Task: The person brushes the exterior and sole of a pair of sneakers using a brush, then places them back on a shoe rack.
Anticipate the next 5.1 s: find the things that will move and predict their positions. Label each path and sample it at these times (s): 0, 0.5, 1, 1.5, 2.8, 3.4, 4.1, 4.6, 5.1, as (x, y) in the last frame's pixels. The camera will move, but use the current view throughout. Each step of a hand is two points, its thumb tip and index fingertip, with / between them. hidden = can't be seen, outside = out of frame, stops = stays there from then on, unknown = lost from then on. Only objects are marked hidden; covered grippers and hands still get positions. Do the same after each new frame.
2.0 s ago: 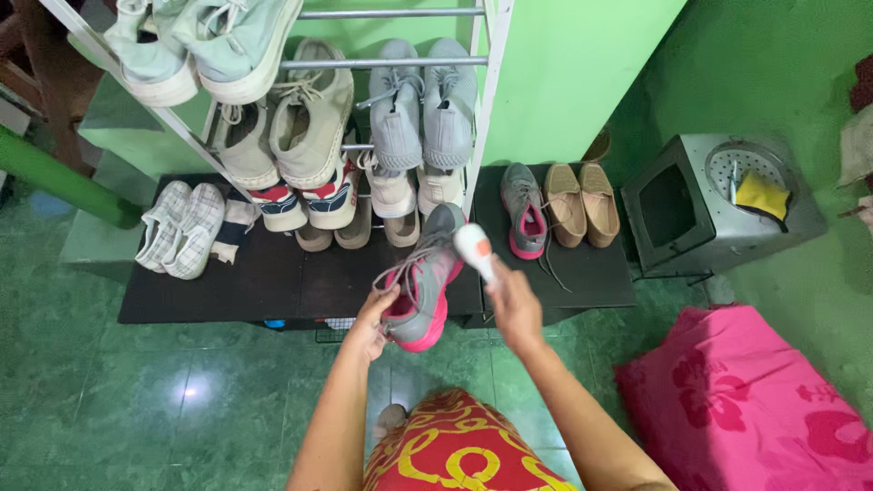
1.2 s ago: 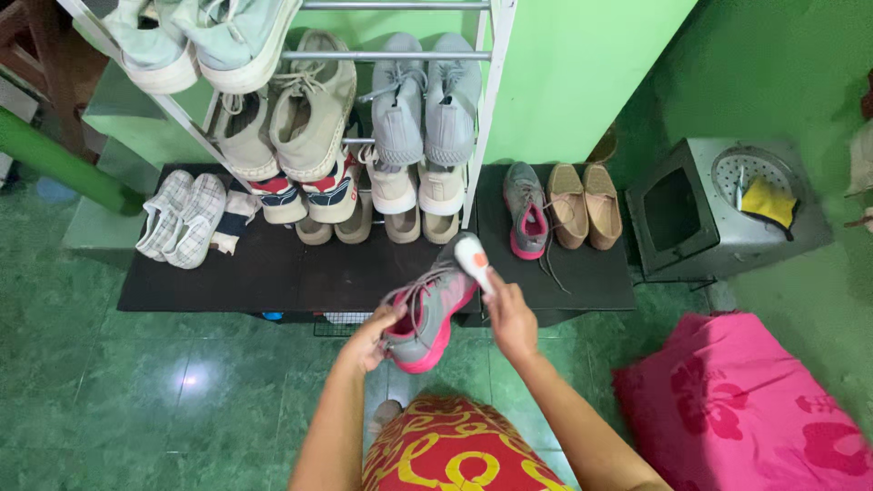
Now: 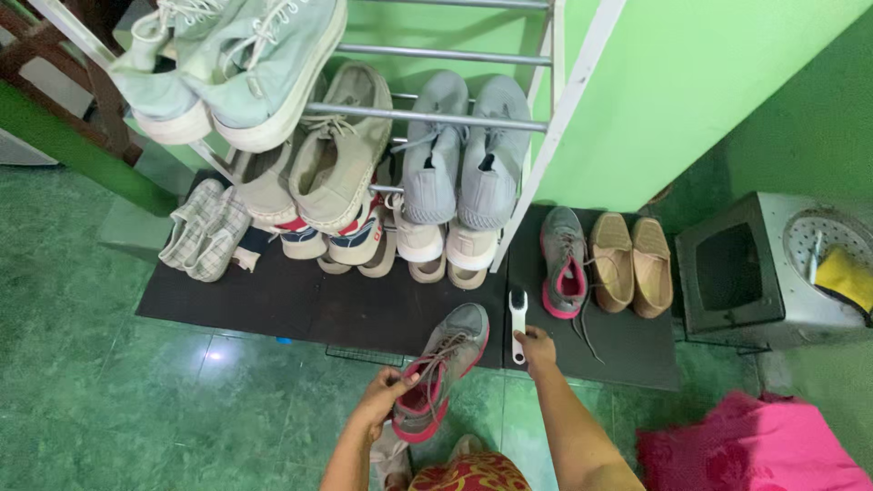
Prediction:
grey and pink sneaker: (441, 371) (444, 356) (442, 352) (434, 359) (395, 63) (385, 41) (377, 69) stops
left hand: (414, 376)/(405, 383) (419, 361)/(411, 369) (431, 355)/(424, 330) (409, 417)/(416, 353) (381, 120)/(378, 75) (370, 106)/(346, 32) (457, 281)/(467, 246) (491, 338)/(507, 297) (482, 359)/(487, 318)
right hand: (514, 329)/(522, 325) (512, 322)/(519, 305) (429, 416)/(435, 368) (420, 432)/(436, 403) (403, 134)/(423, 68) (390, 109)/(408, 39) (474, 255)/(501, 223) (542, 326)/(561, 297) (553, 317)/(563, 309)

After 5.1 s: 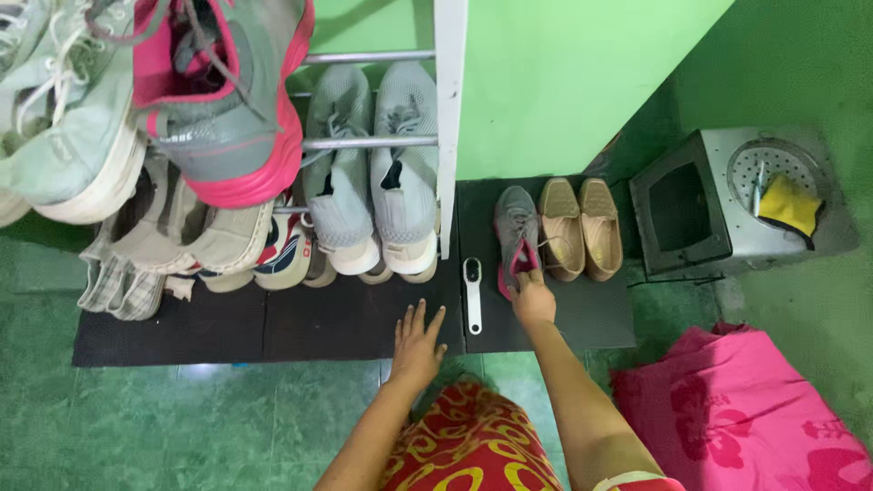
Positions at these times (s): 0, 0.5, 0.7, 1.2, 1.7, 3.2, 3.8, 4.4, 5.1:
grey and pink sneaker: (517, 241) (458, 325) (404, 373) (325, 367) (322, 346) (323, 354) (320, 352) (317, 353) (337, 346)
left hand: (442, 348)/(441, 307) (428, 361)/(428, 321) (407, 380)/(405, 340) (359, 373)/(358, 349) (363, 352)/(353, 348) (356, 336)/(360, 333) (358, 335)/(358, 327) (330, 340)/(339, 332) (309, 362)/(320, 361)
right hand: (510, 288)/(519, 278) (457, 377)/(468, 368) (419, 418)/(430, 406) (363, 418)/(373, 408) (372, 372)/(383, 359) (366, 353)/(369, 335) (377, 328)/(369, 330) (375, 324)/(365, 319) (454, 313)/(458, 302)

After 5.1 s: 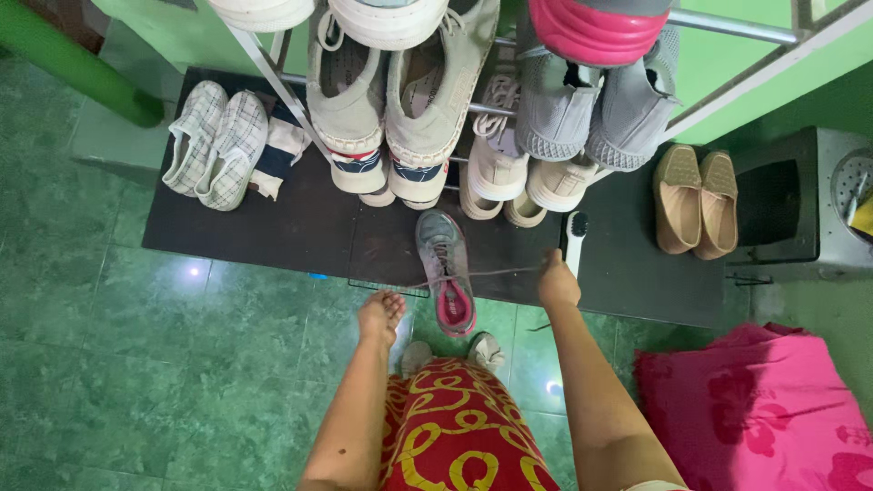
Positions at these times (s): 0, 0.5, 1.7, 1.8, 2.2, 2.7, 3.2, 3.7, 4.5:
left hand: (382, 287)/(391, 289) (398, 272)/(401, 300) (419, 270)/(425, 275) (421, 263)/(426, 273) (438, 265)/(444, 258) (439, 269)/(438, 257) (437, 260)/(442, 267) (446, 276)/(443, 270) (436, 284)/(425, 280)
right hand: (545, 262)/(547, 253) (460, 284)/(459, 266) (490, 250)/(484, 258) (481, 249)/(476, 257) (451, 265)/(444, 259) (447, 270)/(448, 262) (443, 272)/(446, 265) (451, 273)/(449, 271) (457, 268)/(453, 255)

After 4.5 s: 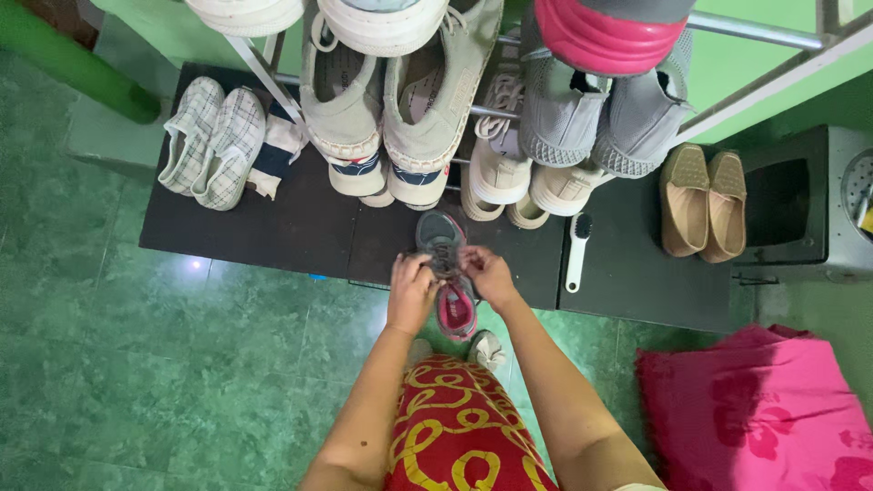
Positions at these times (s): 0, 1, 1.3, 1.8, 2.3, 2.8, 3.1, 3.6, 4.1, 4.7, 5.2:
white shoe brush: (577, 252) (577, 252) (577, 252) (577, 252) (577, 252) (577, 252) (577, 252) (577, 252) (580, 244) (564, 256) (498, 303)
left hand: (441, 283)/(430, 279) (412, 295)/(404, 284) (403, 291)/(399, 278) (402, 288)/(399, 277) (420, 298)/(425, 285) (423, 298)/(422, 292) (422, 292)/(417, 292) (417, 293)/(409, 258) (453, 291)/(411, 276) (450, 315)/(411, 277) (442, 330)/(412, 278)
right hand: (464, 266)/(459, 252) (478, 259)/(474, 255) (483, 259)/(478, 253) (496, 260)/(491, 250) (481, 267)/(479, 255) (481, 263)/(481, 259) (486, 264)/(484, 262) (464, 278)/(465, 259) (552, 267)/(574, 246) (546, 286)/(550, 284) (502, 315)/(506, 287)

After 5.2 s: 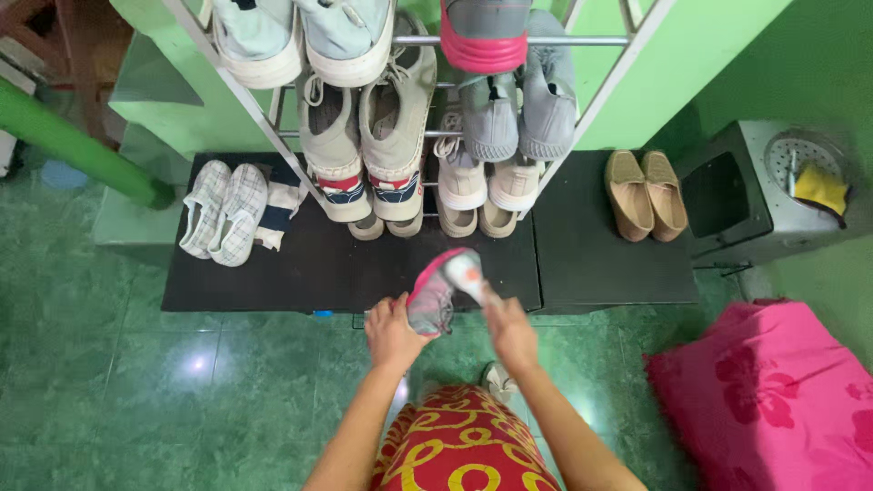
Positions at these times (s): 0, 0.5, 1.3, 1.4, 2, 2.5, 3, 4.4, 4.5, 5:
grey and pink sneaker: (434, 297) (451, 302) (492, 297) (487, 292) (483, 295) (475, 298) (469, 274) (473, 275) (475, 272) (467, 268)
white shoe brush: (472, 284) (528, 262) (540, 298) (538, 312) (530, 304) (570, 260) (481, 290) (516, 263) (525, 252) (546, 245)
left hand: (436, 335)/(402, 293) (449, 341)/(421, 303) (472, 309)/(474, 308) (462, 308)/(463, 301) (454, 307)/(459, 302) (471, 325)/(449, 285) (463, 319)/(437, 274) (458, 295)/(447, 276) (453, 287)/(447, 272) (430, 273)/(441, 273)
right hand: (486, 311)/(485, 286) (532, 292)/(536, 265) (548, 330)/(549, 302) (549, 341)/(547, 312) (550, 331)/(543, 316) (567, 294)/(574, 268) (502, 322)/(493, 299) (530, 298)/(531, 283) (544, 285)/(541, 261) (556, 283)/(559, 253)

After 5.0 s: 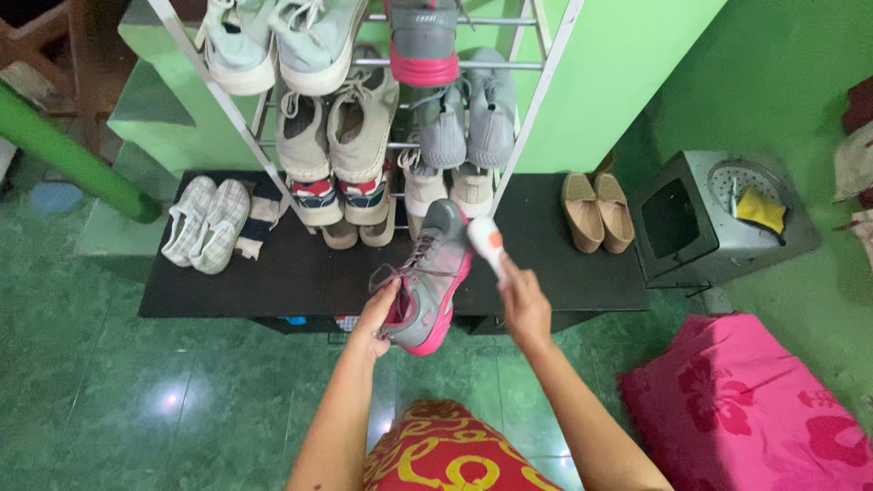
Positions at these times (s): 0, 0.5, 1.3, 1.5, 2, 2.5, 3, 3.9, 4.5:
grey and pink sneaker: (430, 278) (435, 281) (434, 284) (436, 280) (441, 277) (411, 255) (429, 270) (440, 285) (429, 274)
white shoe brush: (491, 250) (475, 264) (482, 253) (487, 249) (507, 247) (488, 282) (472, 276) (503, 259) (490, 263)
left hand: (395, 281)/(407, 283) (405, 286)/(412, 286) (431, 308)/(415, 280) (430, 309)/(417, 277) (421, 301)/(414, 282) (393, 279)/(390, 274) (445, 320)/(414, 298) (415, 316)/(391, 274) (400, 306)/(380, 270)
right hand: (503, 286)/(504, 258) (493, 295)/(489, 273) (495, 285)/(493, 259) (501, 279)/(499, 255) (511, 280)/(516, 256) (494, 308)/(499, 290) (454, 310)/(476, 287) (502, 287)/(523, 259) (494, 289)/(503, 267)

